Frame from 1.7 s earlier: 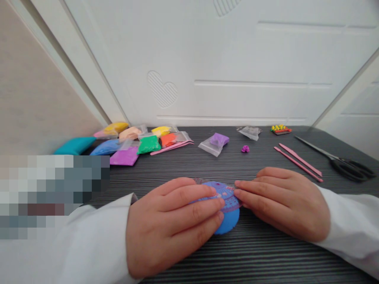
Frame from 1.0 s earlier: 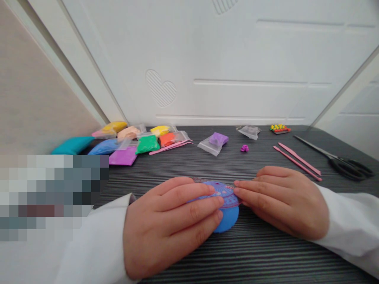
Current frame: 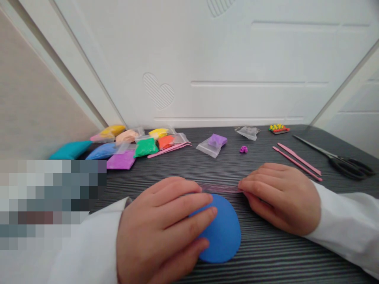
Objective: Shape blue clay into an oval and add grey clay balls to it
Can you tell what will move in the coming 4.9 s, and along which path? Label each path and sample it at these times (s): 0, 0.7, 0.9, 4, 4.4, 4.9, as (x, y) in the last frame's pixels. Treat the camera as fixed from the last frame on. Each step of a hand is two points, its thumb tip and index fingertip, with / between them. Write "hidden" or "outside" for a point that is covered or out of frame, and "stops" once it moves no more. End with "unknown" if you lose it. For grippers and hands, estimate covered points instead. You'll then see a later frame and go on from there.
blue clay disc: (214, 227) (214, 227) (214, 227) (214, 227) (214, 227) (212, 211)
clear pink protractor: (219, 189) (216, 207) (216, 209) (214, 206) (213, 205) (216, 199)
left hand: (203, 236)/(220, 214) (193, 211)/(216, 208) (193, 212)/(217, 211) unknown
right hand: (248, 196)/(238, 192) (251, 211)/(231, 203) (251, 216)/(230, 205) (239, 210)/(225, 214) (245, 211)/(228, 208) (241, 206)/(227, 203)

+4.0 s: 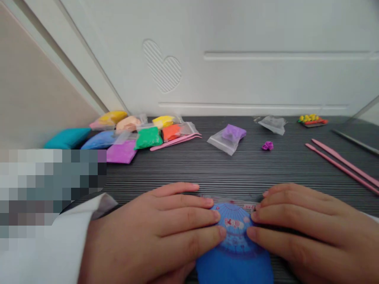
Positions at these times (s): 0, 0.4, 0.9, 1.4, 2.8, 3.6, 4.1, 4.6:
blue clay disc: (233, 252) (233, 252) (233, 235) (235, 260) (222, 212) (222, 212) (222, 244) (222, 242)
clear pink protractor: (233, 225) (235, 235) (253, 247) (242, 209) (350, 119) (324, 159) (305, 161) (307, 163)
right hand: (274, 240)/(249, 237) (276, 235)/(252, 227) (273, 229)/(251, 220) (271, 198)/(259, 198) (358, 127)/(361, 130) (326, 176)/(323, 177) (309, 177)/(305, 174) (308, 177)/(301, 175)

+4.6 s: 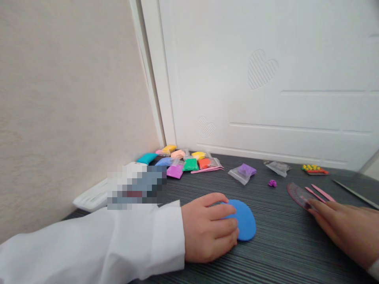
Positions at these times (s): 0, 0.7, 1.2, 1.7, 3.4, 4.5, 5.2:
clear pink protractor: (301, 197) (313, 200) stops
clear bag of grey clay: (278, 167) (278, 167) (273, 165) (278, 162) (251, 137) (253, 136) (250, 140)
left hand: (241, 243)/(241, 236) (224, 195)/(229, 196) (230, 205)/(238, 191) (251, 245)/(262, 217) (258, 138)/(251, 144) (259, 149)/(257, 131) (253, 148)/(245, 146)
right hand: (310, 213)/(308, 213) (298, 176)/(297, 166) (275, 170)/(275, 164) (279, 167)/(280, 162) (251, 139)/(250, 133) (258, 132)/(255, 128) (253, 143)/(253, 143)

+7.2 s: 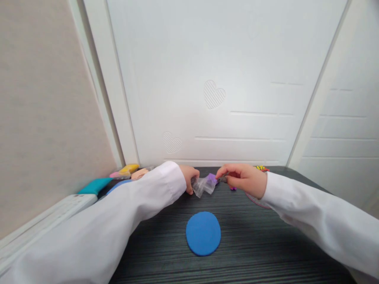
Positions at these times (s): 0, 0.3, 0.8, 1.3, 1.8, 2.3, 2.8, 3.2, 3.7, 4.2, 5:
clear pink protractor: (259, 195) (259, 195) (259, 195) (259, 195) (259, 195) (259, 195) (259, 195) (259, 195) (259, 195) (259, 195) (252, 192)
clear bag of grey clay: (199, 186) (200, 184) (211, 183) (215, 189) (217, 192) (218, 186) (204, 188) (193, 190) stops
small grey clay lump: (224, 179) (235, 198) hidden hidden hidden hidden hidden hidden hidden (239, 209) (239, 209)
left hand: (197, 187)/(198, 182) (203, 185)/(204, 179) (220, 191)/(218, 177) (222, 180)/(221, 181) (229, 185)/(228, 188) (228, 180)/(227, 183) (212, 170)/(215, 168) (192, 223)/(203, 204) outside/(213, 229) (245, 231)/(241, 204) (195, 193)/(200, 182)
right hand: (218, 180)/(215, 179) (229, 197)/(224, 192) (222, 191)/(223, 190) (228, 184)/(230, 189) (231, 187)/(230, 189) (231, 183)/(230, 183) (227, 189)/(226, 182) (229, 201)/(224, 201) (228, 202)/(224, 201) (252, 156)/(249, 151) (256, 201)/(256, 194)

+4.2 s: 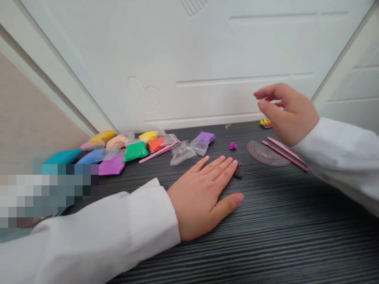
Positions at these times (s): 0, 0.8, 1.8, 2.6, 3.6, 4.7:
clear pink protractor: (268, 154) (256, 149) (177, 181) (188, 210) stops
left hand: (245, 198)/(241, 166) (166, 161)/(180, 144) (159, 183)/(170, 191) (162, 213)/(184, 203) (158, 227)/(187, 222) (160, 210)/(174, 198)
right hand: (262, 99)/(257, 94) (259, 159)/(259, 152) (203, 178)/(194, 182) (213, 212)/(194, 214) (202, 217)/(194, 221) (214, 215)/(208, 201)

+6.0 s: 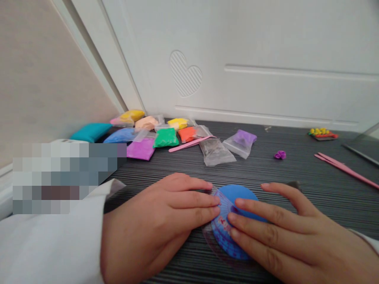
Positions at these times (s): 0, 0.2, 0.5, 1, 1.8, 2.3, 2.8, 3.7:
clear pink protractor: (225, 227) (225, 228) (225, 228) (227, 228) (232, 238) (230, 232) (231, 239) (234, 240)
left hand: (193, 220)/(223, 216) (193, 225)/(223, 216) (196, 238)/(221, 220) (182, 208)/(216, 181) (199, 228)/(227, 206) (200, 240)/(223, 195) (201, 238)/(219, 211) (197, 248)/(228, 235)
right hand: outside/(228, 242) (262, 269)/(230, 241) (260, 257)/(233, 244) (267, 268)/(252, 258) (294, 249)/(270, 244) (280, 256)/(281, 247) (284, 251)/(274, 248) (289, 235)/(266, 234)

